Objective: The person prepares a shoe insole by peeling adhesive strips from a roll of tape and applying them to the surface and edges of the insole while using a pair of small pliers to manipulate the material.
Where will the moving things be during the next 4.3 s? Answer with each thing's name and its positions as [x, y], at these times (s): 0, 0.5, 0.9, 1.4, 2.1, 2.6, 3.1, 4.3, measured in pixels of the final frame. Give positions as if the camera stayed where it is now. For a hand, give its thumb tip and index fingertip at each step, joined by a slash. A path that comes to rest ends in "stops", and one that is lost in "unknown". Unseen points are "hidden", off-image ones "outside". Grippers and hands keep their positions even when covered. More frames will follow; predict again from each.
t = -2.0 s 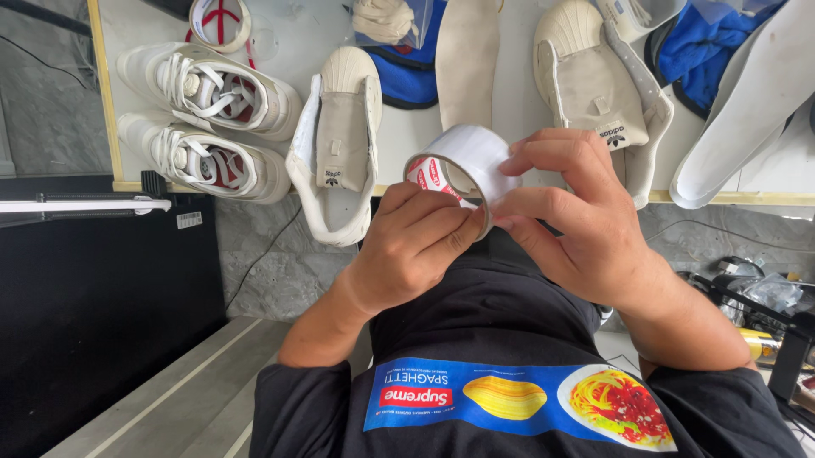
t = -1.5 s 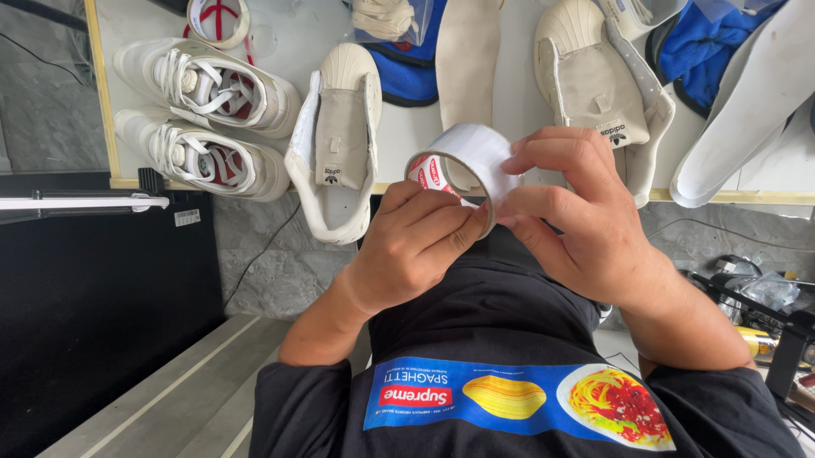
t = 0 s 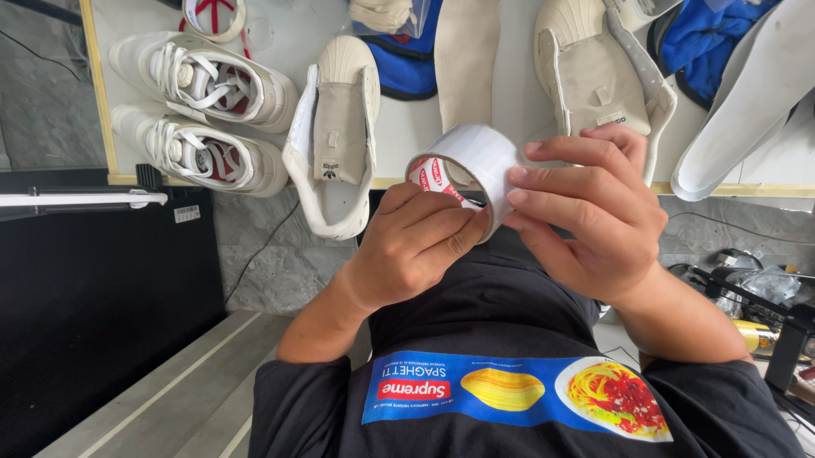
roll of clear tape with red-printed core: [463, 179] [462, 182] [474, 184] [463, 169] [495, 141] [497, 154] [495, 155] [490, 176]
left hand: [473, 237]/[488, 218] [467, 232]/[493, 201] [467, 244]/[489, 216] [475, 216]/[493, 197] [495, 181]/[520, 160] [504, 206]/[528, 185] [500, 209]/[528, 185] [498, 232]/[517, 216]
right hand: [499, 211]/[515, 198] [507, 192]/[516, 189] [513, 209]/[532, 206] [501, 200]/[515, 183] [520, 164]/[540, 147] [518, 198]/[550, 181] [519, 204]/[552, 185] [509, 228]/[543, 203]

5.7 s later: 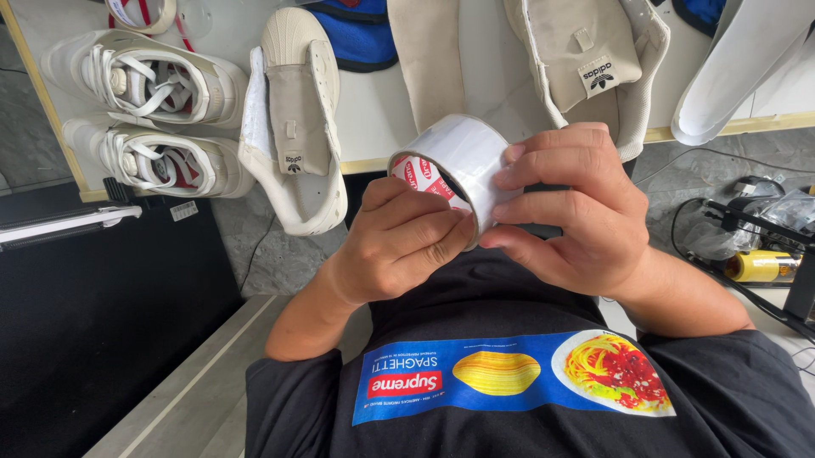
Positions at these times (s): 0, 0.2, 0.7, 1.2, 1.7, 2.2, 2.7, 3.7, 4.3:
roll of clear tape with red-printed core: [451, 177] [448, 177] [445, 174] [434, 173] [445, 176] [425, 173] [429, 166] [434, 179] [433, 168]
left hand: [466, 242]/[476, 224] [465, 241]/[473, 222] [464, 228]/[474, 208] [453, 217]/[474, 195] [453, 233]/[474, 199] [452, 220]/[463, 185] [452, 218]/[470, 187] [450, 229]/[470, 195] [453, 230]/[457, 186]
right hand: [476, 239]/[507, 205] [471, 238]/[501, 205] [490, 197]/[496, 187] [505, 192]/[494, 181] [502, 190]/[515, 188] [487, 178]/[502, 150] [484, 193]/[481, 143] [482, 183]/[485, 127] [501, 172]/[505, 143]

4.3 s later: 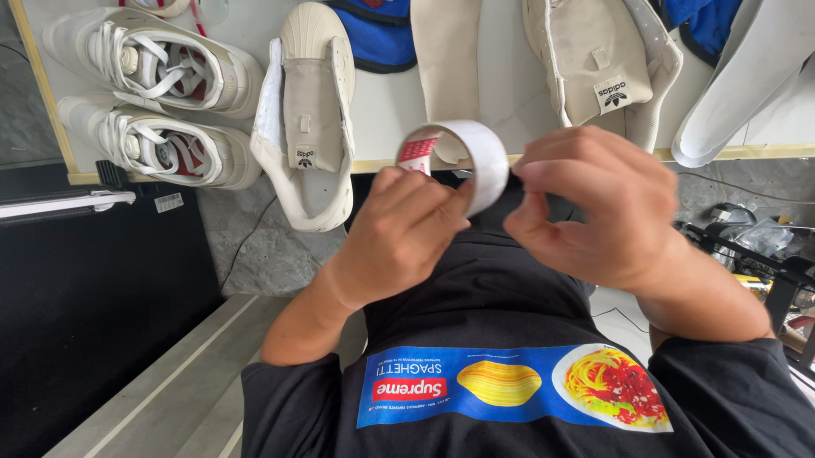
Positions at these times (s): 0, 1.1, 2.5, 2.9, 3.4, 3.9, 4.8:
roll of clear tape with red-printed core: [453, 169] [456, 180] [451, 165] [420, 146] [424, 159] [428, 145] [419, 163]
left hand: [468, 231]/[478, 189] [461, 232]/[476, 194] [467, 235]/[471, 234] [432, 208]/[432, 203] [457, 226]/[455, 224] [445, 211]/[449, 205] [454, 232]/[443, 238]
right hand: [524, 177]/[540, 146] [517, 197]/[529, 200] [516, 195]/[521, 189] [507, 197]/[522, 194] [503, 185]/[528, 162] [488, 182]/[499, 160] [472, 232]/[467, 219]

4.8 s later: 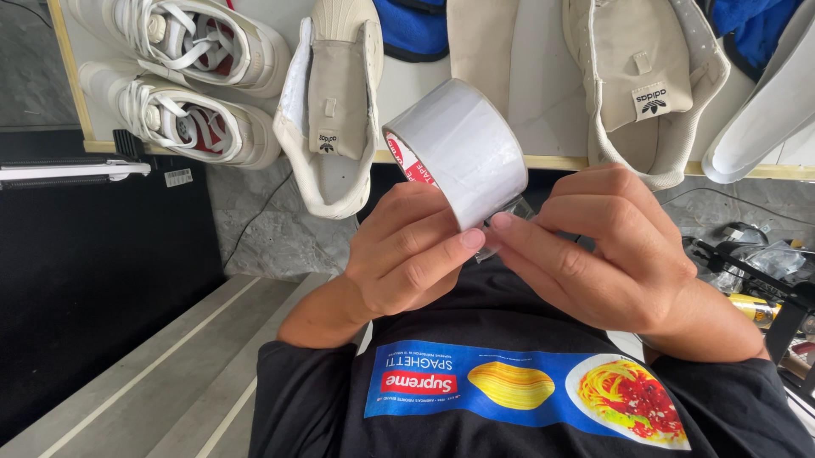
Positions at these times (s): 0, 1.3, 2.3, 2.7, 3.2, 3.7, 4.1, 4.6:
roll of clear tape with red-printed core: [456, 154] [460, 165] [443, 170] [435, 168] [449, 189] [458, 213] [447, 253] [449, 236]
small piece of clear tape: hidden [486, 251] [496, 270] [493, 261] [513, 248] [515, 183] [521, 183] [520, 153]
left hand: [481, 228]/[478, 232] [496, 223]/[475, 197] [488, 205]/[435, 152] [488, 209]/[471, 183] [482, 209]/[460, 157] [485, 226]/[472, 198] [483, 239]/[475, 219] [470, 231]/[466, 213]
right hand: [502, 229]/[503, 215] [495, 241]/[503, 240] [504, 283]/[512, 277] [507, 274]/[509, 266] [531, 229]/[539, 230] [536, 157]/[540, 156] [538, 144]/[542, 142] [540, 139]/[543, 137]

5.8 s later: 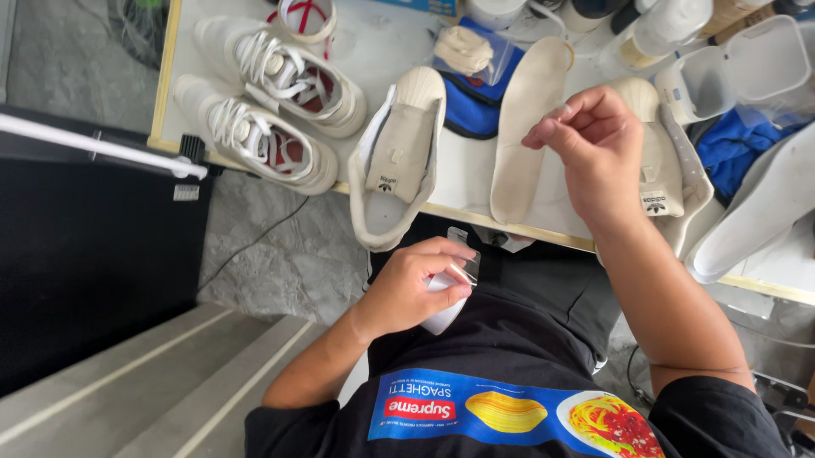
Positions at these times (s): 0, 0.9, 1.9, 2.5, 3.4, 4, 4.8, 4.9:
roll of clear tape with red-printed core: [444, 302] [498, 285] [500, 287] [501, 286] [491, 290] [493, 292] [497, 300] [497, 300]
small piece of clear tape: [544, 125] [689, 225] [690, 210] [690, 233] [630, 219] [616, 225] [641, 227] [645, 223]
left hand: [465, 290]/[463, 281] [514, 288]/[514, 277] [519, 289]/[521, 276] [518, 289]/[521, 277] [512, 289]/[513, 279] [513, 290]/[512, 279] [516, 297]/[518, 287] [517, 298]/[518, 289]
right hand: [543, 115]/[562, 108] [681, 232]/[684, 233] [672, 242]/[706, 212] [719, 245]/[689, 241] [618, 239]/[632, 227] [612, 227]/[629, 247] [636, 232]/[648, 230] [635, 229]/[646, 222]

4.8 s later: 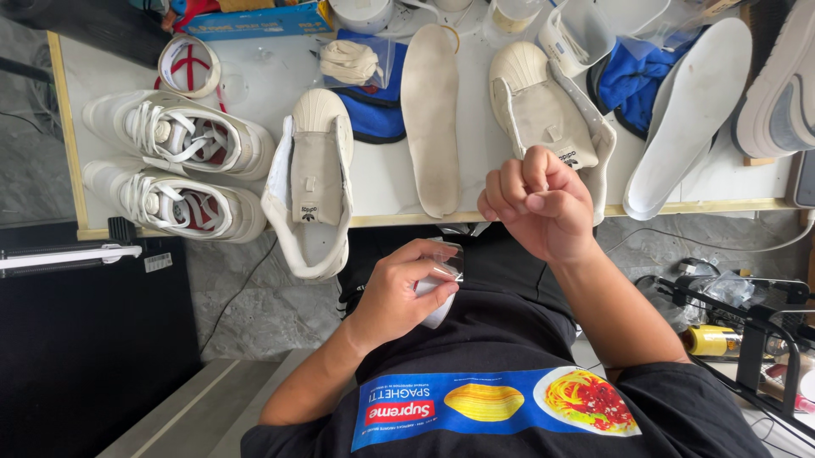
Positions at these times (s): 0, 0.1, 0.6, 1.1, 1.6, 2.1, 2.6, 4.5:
roll of clear tape with red-printed core: [436, 295] [436, 295] [437, 295] [435, 294] [434, 294] [430, 291] [431, 290] [322, 299]
small piece of clear tape: [536, 192] [537, 187] [532, 165] [505, 159] [494, 172] [480, 149] [483, 161] hidden
left hand: [454, 287]/[453, 277] [454, 288]/[453, 279] [453, 289]/[453, 280] [453, 289]/[450, 281] [453, 286]/[448, 277] [449, 284]/[446, 274] [450, 285]/[447, 276] [335, 294]/[326, 287]
right hand: [531, 198]/[545, 193] [529, 196]/[538, 186] [560, 149]/[525, 163] [503, 165]/[515, 128] [485, 172]/[495, 136] [500, 136]/[484, 122] [474, 166]/[476, 117] [242, 54]/[256, 44]

